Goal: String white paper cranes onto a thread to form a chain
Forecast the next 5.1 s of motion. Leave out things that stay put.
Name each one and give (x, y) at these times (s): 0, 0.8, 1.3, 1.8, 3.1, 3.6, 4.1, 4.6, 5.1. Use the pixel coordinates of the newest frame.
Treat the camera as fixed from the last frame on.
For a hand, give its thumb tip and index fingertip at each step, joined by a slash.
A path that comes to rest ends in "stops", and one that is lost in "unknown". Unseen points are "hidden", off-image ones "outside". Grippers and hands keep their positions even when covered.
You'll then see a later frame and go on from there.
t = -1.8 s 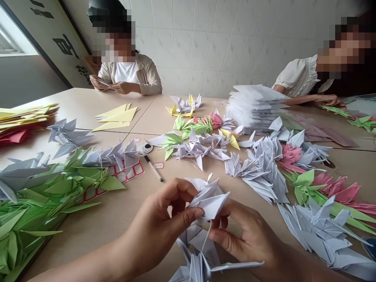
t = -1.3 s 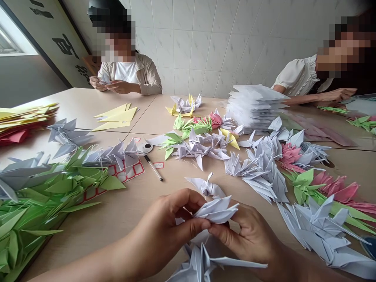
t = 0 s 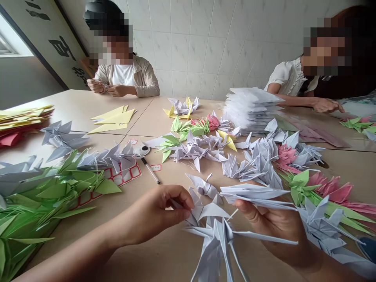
string of white paper cranes: (223, 219) (221, 209) (212, 220) (209, 220) (207, 216) (205, 218) (210, 220) (212, 219) (213, 225)
left hand: (191, 212)/(193, 214) (201, 252)/(235, 255) (207, 215)/(198, 219) (201, 209)/(192, 215) (198, 211)/(192, 196) (200, 206)/(196, 207) (204, 209)/(202, 207) (205, 217)/(203, 200) (209, 221)/(205, 206)
right hand: (233, 198)/(227, 201) (219, 192)/(212, 209) (209, 210)/(209, 228) (206, 215)/(216, 230) (213, 202)/(210, 217) (217, 196)/(219, 219) (210, 211)/(204, 218) (204, 218)/(206, 221) (204, 225)/(203, 237)

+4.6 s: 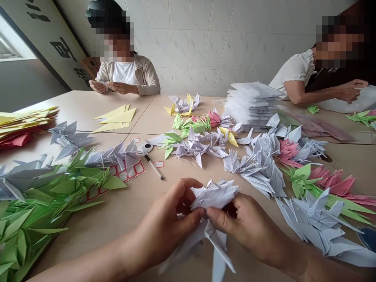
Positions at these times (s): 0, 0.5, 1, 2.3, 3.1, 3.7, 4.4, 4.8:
string of white paper cranes: (213, 210) (214, 215) (218, 207) (220, 205) (211, 203) (208, 204) (208, 204) (210, 195)
left hand: (206, 208)/(204, 192) (210, 211)/(206, 198) (202, 209)/(206, 207) (205, 211)/(206, 189) (196, 196)/(197, 192) (194, 203)/(196, 203) (205, 208)/(204, 203) (200, 232)/(201, 183)
right hand: (205, 209)/(208, 212) (205, 215)/(205, 226) (220, 183)/(225, 206) (226, 177)/(225, 196) (225, 176)/(214, 185) (222, 180)/(214, 195) (221, 181)/(210, 194) (226, 174)/(217, 180)

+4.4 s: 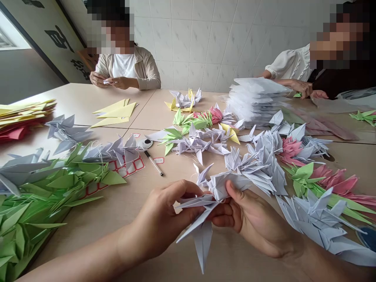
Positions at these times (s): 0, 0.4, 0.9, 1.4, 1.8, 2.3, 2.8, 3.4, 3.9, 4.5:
string of white paper cranes: (209, 202) (212, 194) (206, 195) (210, 203) (207, 204) (208, 203) (206, 209) (215, 214) (218, 220) (218, 203)
left hand: (206, 207)/(205, 201) (202, 232)/(203, 181) (196, 186)/(202, 185) (195, 179)/(194, 182) (203, 195)/(202, 200) (208, 203)/(203, 207) (203, 192)/(198, 215) (217, 229)/(212, 228) (222, 251)/(216, 242) (206, 207)/(204, 203)
right hand: (224, 179)/(212, 192) (228, 171)/(219, 178) (228, 176)/(215, 184) (219, 210)/(211, 211) (213, 213)/(212, 204) (209, 209)/(212, 209) (212, 217)/(213, 213) (210, 239)/(223, 227) (213, 252)/(224, 248) (215, 203)/(217, 219)

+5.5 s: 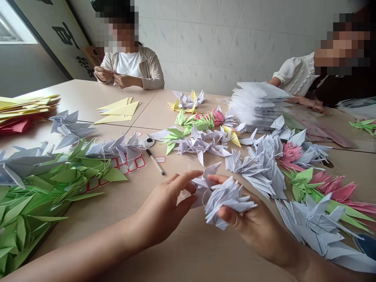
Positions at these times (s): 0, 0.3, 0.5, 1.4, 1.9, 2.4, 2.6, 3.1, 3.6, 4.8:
string of white paper cranes: (223, 199) (215, 208) (218, 209) (229, 186) (227, 191) (220, 191) (219, 192) (210, 209) (215, 207) (217, 220)
left hand: (191, 197)/(202, 175) (194, 203)/(214, 188) (198, 209)/(219, 194) (202, 204)/(199, 166) (214, 221)/(218, 198) (211, 198)/(205, 197) (202, 186)/(203, 194) (202, 192)/(198, 206) (205, 207)/(205, 219) (217, 229)/(210, 232)
right hand: (216, 208)/(206, 192) (207, 219)/(203, 207) (211, 214)/(204, 204) (241, 179)/(229, 178) (242, 181)/(227, 183) (222, 192)/(208, 195) (219, 195)/(209, 206) (218, 216)/(203, 208) (218, 216)/(214, 202) (209, 223)/(225, 232)

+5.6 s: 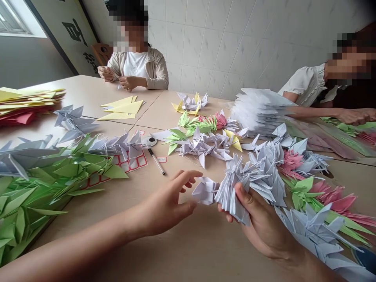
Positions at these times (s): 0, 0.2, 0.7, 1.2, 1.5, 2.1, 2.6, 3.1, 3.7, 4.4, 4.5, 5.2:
string of white paper cranes: (228, 196) (230, 198) (222, 203) (225, 207) (225, 207) (225, 216) (221, 219) (220, 220) (221, 214) (222, 211) (222, 211) (218, 217)
left hand: (192, 202)/(202, 178) (210, 220)/(204, 177) (199, 180)/(196, 174) (201, 186)/(192, 165) (201, 191)/(196, 170) (196, 188)/(195, 169) (197, 205)/(216, 198) (209, 198)/(203, 192) (210, 200)/(199, 200) (213, 200)/(208, 187) (213, 200)/(208, 182) (222, 246)/(208, 241)
right hand: (235, 181)/(225, 198) (236, 184)/(226, 201) (228, 201)/(217, 208) (227, 207)/(216, 204) (226, 208)/(217, 194) (217, 227)/(219, 221) (218, 233)/(213, 218) (217, 235)/(213, 217) (212, 229)/(206, 212) (217, 220)/(212, 211) (219, 214)/(215, 210) (211, 222)/(212, 211)

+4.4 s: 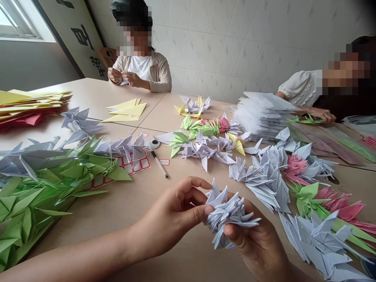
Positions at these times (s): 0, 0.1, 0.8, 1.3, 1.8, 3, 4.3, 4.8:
string of white paper cranes: (227, 216) (227, 216) (222, 222) (226, 240) (224, 237) (227, 220) (204, 205) (208, 219)
left hand: (218, 205)/(212, 191) (218, 205)/(212, 186) (227, 252)/(213, 247) outside/(210, 264) outside/(206, 274) (238, 254)/(220, 256) (218, 224)/(205, 204) (222, 245)/(217, 206)
right hand: (222, 225)/(217, 216) (224, 220)/(219, 215) (216, 227)/(217, 216) (215, 235)/(232, 252) (218, 238)/(230, 258) (227, 202)/(227, 234) (232, 198)/(222, 213) (223, 212)/(219, 207)

